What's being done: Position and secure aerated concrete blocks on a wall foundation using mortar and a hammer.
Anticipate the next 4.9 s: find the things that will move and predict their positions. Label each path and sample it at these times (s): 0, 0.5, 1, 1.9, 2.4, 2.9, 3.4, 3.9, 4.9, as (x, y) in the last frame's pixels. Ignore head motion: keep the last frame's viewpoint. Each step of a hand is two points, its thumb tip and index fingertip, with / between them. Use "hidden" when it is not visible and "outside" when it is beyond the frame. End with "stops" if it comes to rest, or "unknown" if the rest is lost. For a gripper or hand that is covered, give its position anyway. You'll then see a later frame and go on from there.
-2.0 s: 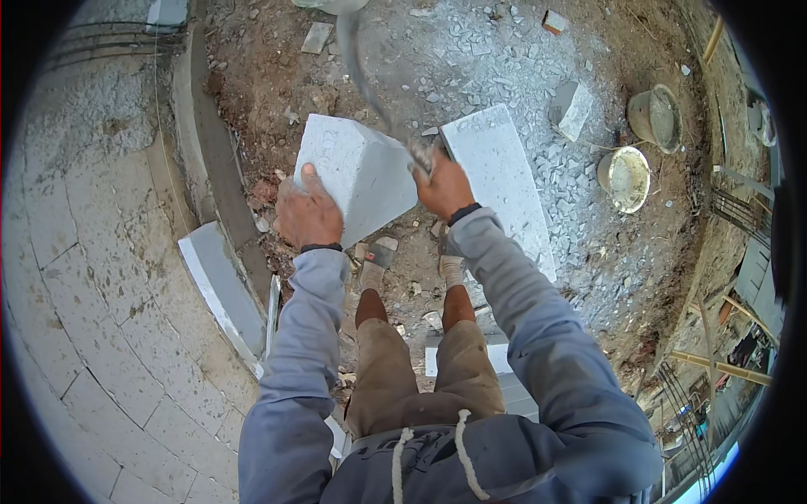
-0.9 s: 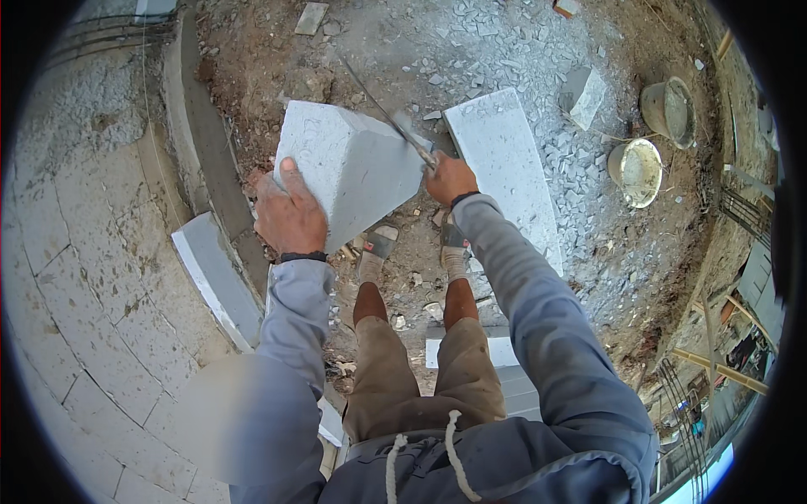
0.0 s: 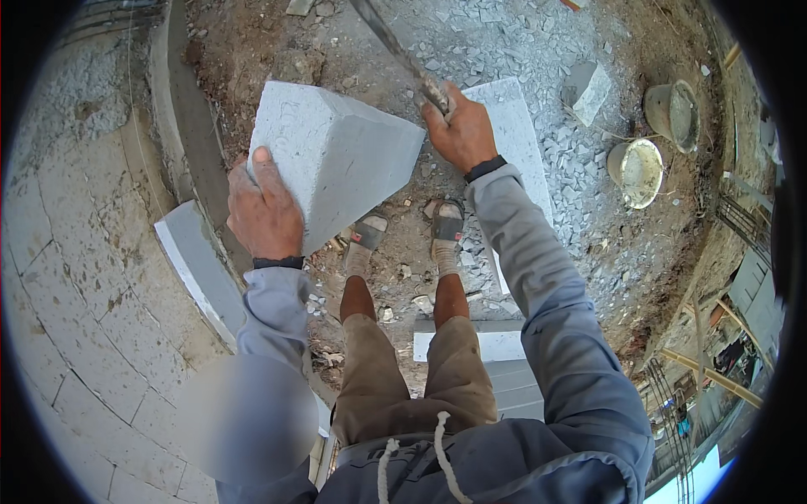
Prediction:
pale grey aerated concrete block: (328, 154) (327, 154) (326, 155) (323, 158) (317, 184) (317, 201) (317, 202) (316, 205) (318, 223)
curved metal sickle: (393, 48) (392, 62) (416, 86) (400, 56) (411, 70) (382, 86) (360, 138) (359, 149) (285, 14)
left hand: (262, 154)/(252, 162) (264, 154)/(253, 166) (262, 156)/(253, 166) (259, 169)/(251, 168) (240, 226)/(247, 222) (254, 240)/(253, 232) (256, 222)/(248, 217) (267, 225)/(256, 217) (286, 237)/(268, 228)
right hand: (428, 117)/(438, 107) (432, 125)/(439, 115) (443, 144)/(453, 139) (422, 138)/(432, 126) (438, 153)/(446, 145) (439, 170)/(448, 155) (416, 185)/(430, 173) (426, 219)/(437, 202) (387, 253)/(396, 215)

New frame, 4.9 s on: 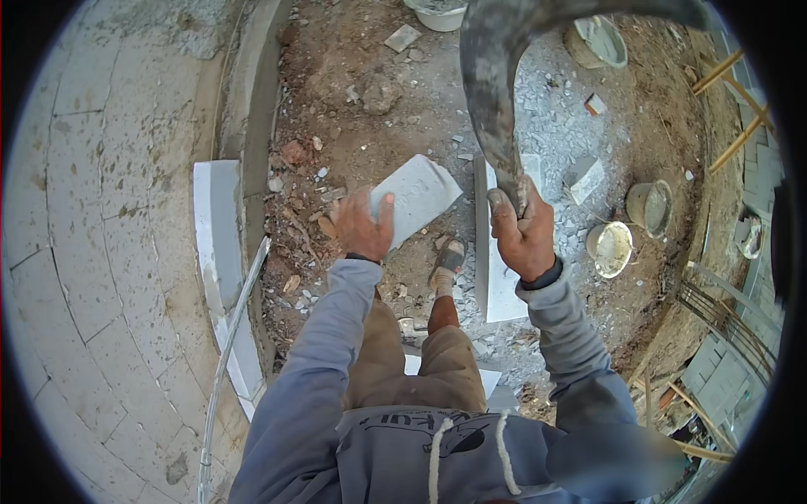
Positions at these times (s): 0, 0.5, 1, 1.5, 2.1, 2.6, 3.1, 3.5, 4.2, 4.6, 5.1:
curved metal sickle: (489, 76) (482, 81) (444, 103) (462, 88) (449, 138) (413, 174) (448, 148) (452, 162) (453, 183) (457, 108) (435, 125)
left hand: (388, 199)/(369, 190) (387, 204)/(362, 195) (398, 205)/(364, 192) (391, 211)/(358, 198) (385, 222)/(357, 208) (384, 212)/(355, 200) (401, 210)/(368, 201) (402, 208)/(371, 194) (389, 209)/(361, 198) (386, 207)/(358, 194) (392, 196)/(366, 187)
right hand: (491, 209)/(494, 195) (498, 202)/(494, 191) (471, 199)/(477, 190) (480, 195)/(482, 186) (477, 218)/(481, 211) (459, 231)/(467, 220) (469, 227)/(478, 216) (468, 226)/(473, 222) (479, 222)/(486, 220) (483, 193)/(483, 184) (468, 205)/(472, 199)

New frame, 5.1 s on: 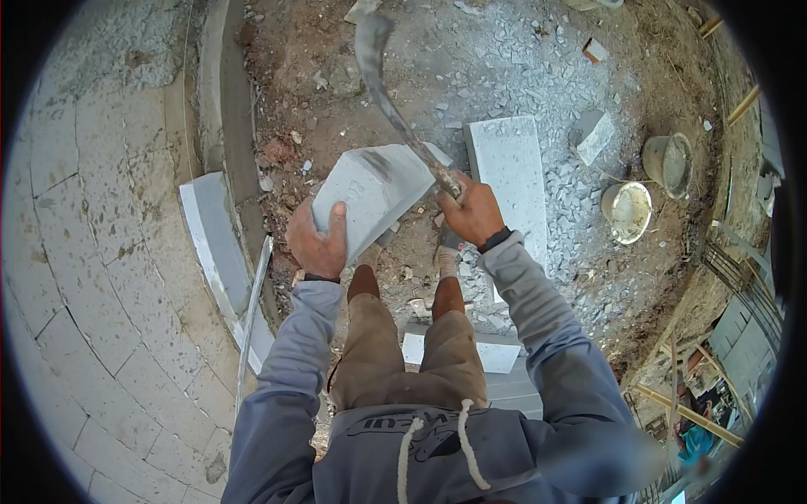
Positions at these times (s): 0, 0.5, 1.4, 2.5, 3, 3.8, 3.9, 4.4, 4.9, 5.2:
pale grey aerated concrete block: (375, 193) (382, 186) (386, 186) (358, 179) (358, 174) (351, 173) stops
curved metal sickle: (387, 110) (390, 114) (417, 142) (396, 140) (392, 142) (400, 110) (392, 81) (405, 101) (399, 121) (376, 104)
left hand: (342, 206)/(317, 198) (354, 191)/(327, 189) (353, 192)/(326, 188) (313, 188)/(298, 184) (310, 181)/(297, 178) (298, 178)/(290, 177) stops
right hand: (439, 197)/(445, 186) (449, 195)/(452, 183) (454, 206)/(459, 197) (429, 186)/(434, 180) (431, 188)/(437, 178) (441, 165)/(447, 163) (437, 156)/(441, 152) (445, 162)/(453, 158) (442, 161)/(447, 155) (431, 162)/(432, 154)

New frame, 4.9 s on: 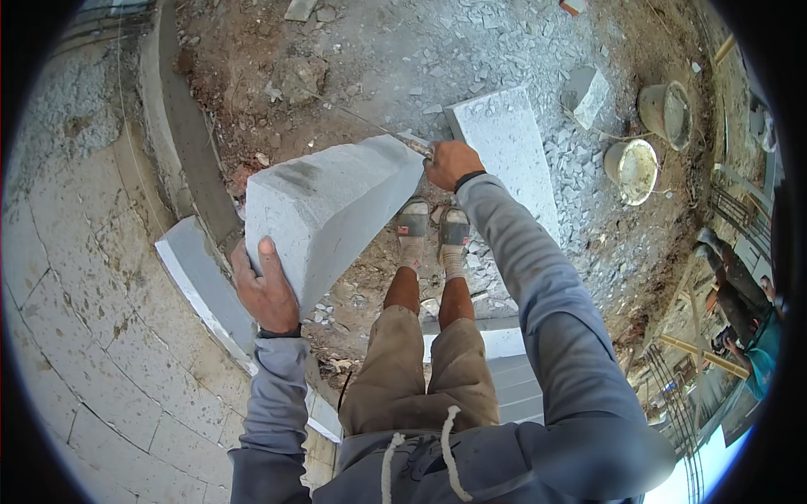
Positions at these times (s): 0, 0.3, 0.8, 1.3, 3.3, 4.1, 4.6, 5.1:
pale grey aerated concrete block: (325, 212) (320, 213) (328, 207) (350, 209) (334, 229) (278, 269) (260, 234) (194, 285)
curved metal sickle: (368, 123) (338, 109) (395, 87) (463, 162) (469, 300) stops
left hand: (263, 242)/(256, 235) (264, 245)/(256, 237) (265, 247)/(254, 237) (266, 249)/(259, 241) (331, 285)/(251, 279) (320, 299)/(257, 308) (303, 267)/(242, 280) (224, 333)/(187, 354)
right hand: (429, 162)/(433, 152) (415, 166)/(415, 155) (443, 167)/(451, 162) (484, 233)/(490, 236) (500, 278)/(515, 269) (518, 158)/(527, 148) (459, 31)/(473, 25) (346, 12)/(364, 6)

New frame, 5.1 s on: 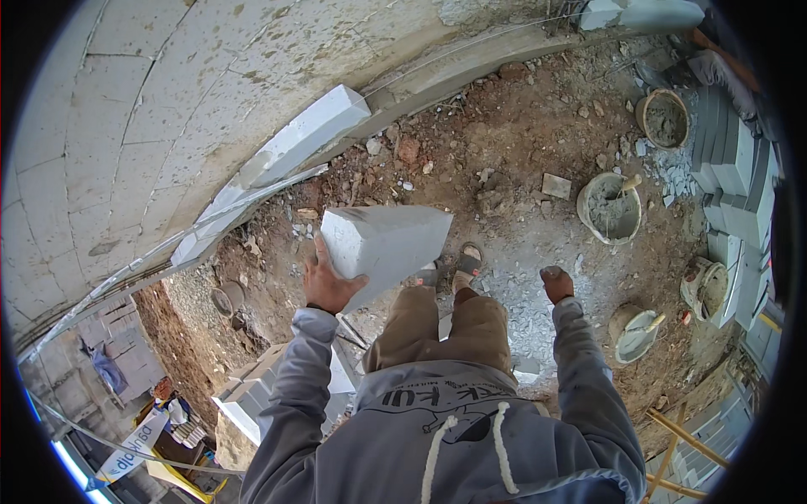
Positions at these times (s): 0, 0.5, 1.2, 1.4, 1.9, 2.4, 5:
pale grey aerated concrete block: (382, 247) (335, 231) (346, 240) (353, 239) (362, 242) (351, 238) hidden
white mortar bucket: (610, 208) (610, 208) (610, 208) (609, 209) (599, 165) (587, 150) (587, 150)
wooden-handled trowel: (624, 186) (624, 186) (624, 186) (624, 186) (621, 151) (572, 132) (587, 162)
left hand: (362, 282)/(314, 236) (332, 263)/(282, 244) (309, 257)/(278, 270) (316, 256)/(279, 273) (338, 267)/(298, 293) (320, 258)/(284, 278) unknown
right hand: (542, 273)/(546, 275) (570, 246)/(572, 252) (618, 206)/(621, 213) (617, 201)/(611, 210) (639, 172)/(633, 181) (547, 164)/(549, 167) (597, 175)/(601, 172)

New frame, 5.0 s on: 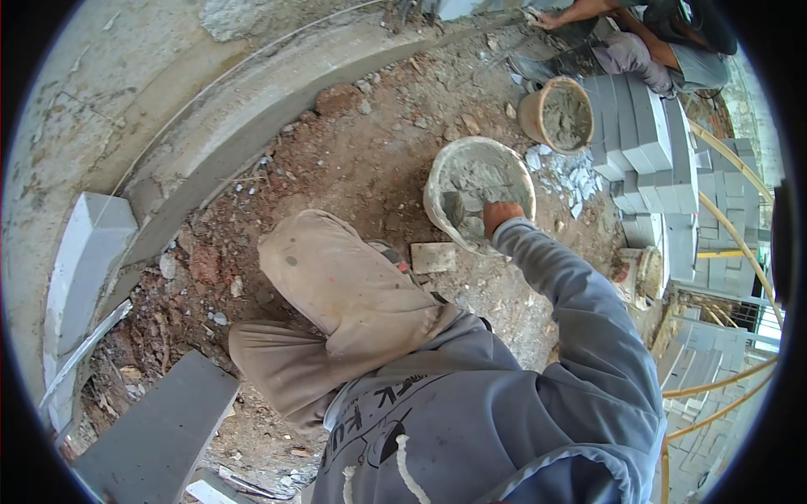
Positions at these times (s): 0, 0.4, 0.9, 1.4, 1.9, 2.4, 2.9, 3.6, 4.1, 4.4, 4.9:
pale grey aerated concrete block: hidden (158, 436) (155, 455) (165, 462) (176, 471) (177, 477) (175, 481) (167, 476) (171, 482) (170, 479) (163, 468)
wooden-handled trowel: (474, 208) (505, 203) (511, 184) (333, 107) (322, 75) (274, 101) (209, 151) (223, 158) (185, 182) (204, 193) (253, 117)
right hand: (495, 223)/(499, 217) (512, 227)/(515, 212) (520, 231)/(516, 216) (344, 145)/(345, 140) (358, 86)/(355, 68) (296, 109)/(298, 105) (229, 168)/(229, 160) (257, 176)/(253, 161) (210, 190)/(209, 177) (228, 206)/(232, 198) (274, 157)/(278, 130)

